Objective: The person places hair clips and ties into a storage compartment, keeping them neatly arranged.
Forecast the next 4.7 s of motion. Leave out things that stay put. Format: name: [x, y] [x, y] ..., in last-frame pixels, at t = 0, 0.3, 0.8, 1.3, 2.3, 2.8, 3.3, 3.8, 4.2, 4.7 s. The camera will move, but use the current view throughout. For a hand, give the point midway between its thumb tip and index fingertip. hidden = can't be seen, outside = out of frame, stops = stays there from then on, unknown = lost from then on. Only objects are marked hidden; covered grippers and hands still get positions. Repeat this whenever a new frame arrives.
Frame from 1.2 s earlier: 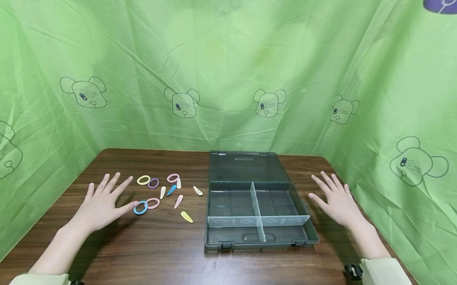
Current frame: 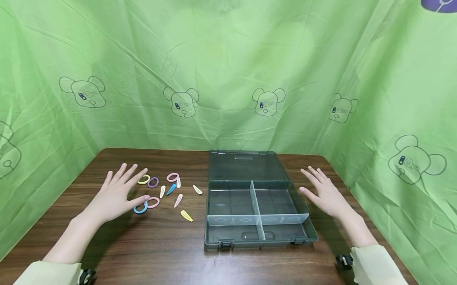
pink hair tie: [173, 177] [173, 177] [173, 177] [173, 177] [172, 178] [173, 178] [172, 178] [172, 178] [176, 175] [181, 173]
left hand: [145, 184] [153, 184] [163, 184] [167, 184] [168, 183] [168, 184] [168, 184] [168, 182] [173, 178] [179, 175]
right hand: [302, 180] [297, 181] [293, 183] stops

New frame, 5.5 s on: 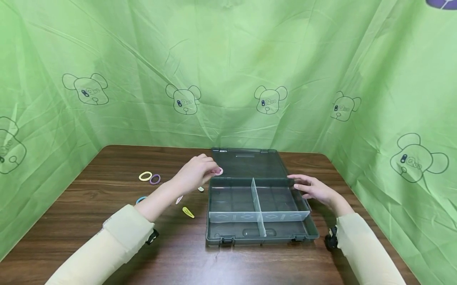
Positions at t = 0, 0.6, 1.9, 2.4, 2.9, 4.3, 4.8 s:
pink hair tie: [218, 171] [239, 173] [280, 190] [278, 202] [269, 211] [266, 213] [266, 213]
left hand: [216, 175] [238, 177] [278, 192] [277, 204] [268, 212] [266, 200] [256, 194]

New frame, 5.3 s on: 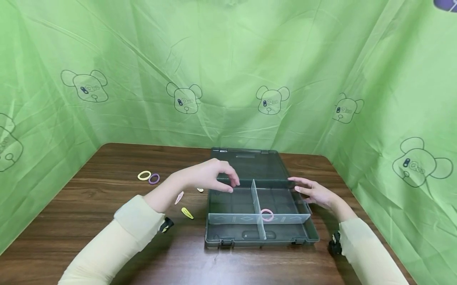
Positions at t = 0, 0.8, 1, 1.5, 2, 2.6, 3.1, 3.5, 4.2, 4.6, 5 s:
pink hair tie: [154, 199] [154, 199] [154, 199] [154, 199] [154, 199] [154, 199] [154, 199] [155, 197] [160, 186] [167, 179] [175, 173]
blue hair tie: [142, 203] [142, 203] [142, 203] [142, 203] [142, 203] [142, 203] [142, 203] [143, 202] [153, 192] [162, 193] [162, 193]
left hand: [234, 190] [186, 181] [176, 183] [161, 189] [154, 193] [152, 197] [153, 197] [154, 195] [160, 183] [166, 176] [174, 170]

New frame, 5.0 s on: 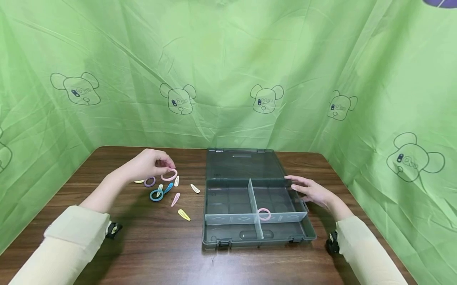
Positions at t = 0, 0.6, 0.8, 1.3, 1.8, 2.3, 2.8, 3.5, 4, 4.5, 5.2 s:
pink hair tie: [169, 174] [185, 166] [190, 164] [203, 157] [221, 158] [238, 162] [256, 166] [270, 179] [274, 191] [277, 206] [279, 213]
left hand: [168, 171] [185, 163] [190, 160] [204, 154] [221, 154] [240, 157] [258, 162] [271, 176] [274, 188] [278, 203] [281, 210]

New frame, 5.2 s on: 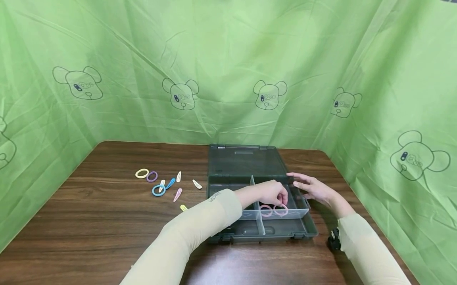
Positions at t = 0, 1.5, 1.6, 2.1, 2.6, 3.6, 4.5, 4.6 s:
left hand: [284, 207] [272, 196] [269, 197] [255, 199] [233, 197] [180, 184] [156, 184] [155, 184]

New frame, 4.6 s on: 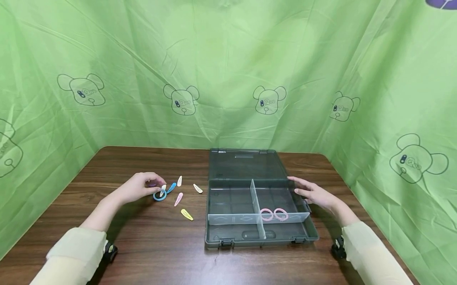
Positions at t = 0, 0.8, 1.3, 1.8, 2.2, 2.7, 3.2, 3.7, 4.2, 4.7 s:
blue hair tie: [159, 196] [159, 197] [157, 197] [162, 193] [170, 188] [182, 178] [197, 171] [217, 166] [234, 164] [252, 167]
left hand: [159, 188] [156, 194] [156, 194] [159, 189] [167, 185] [180, 174] [195, 166] [214, 160] [233, 159] [252, 162]

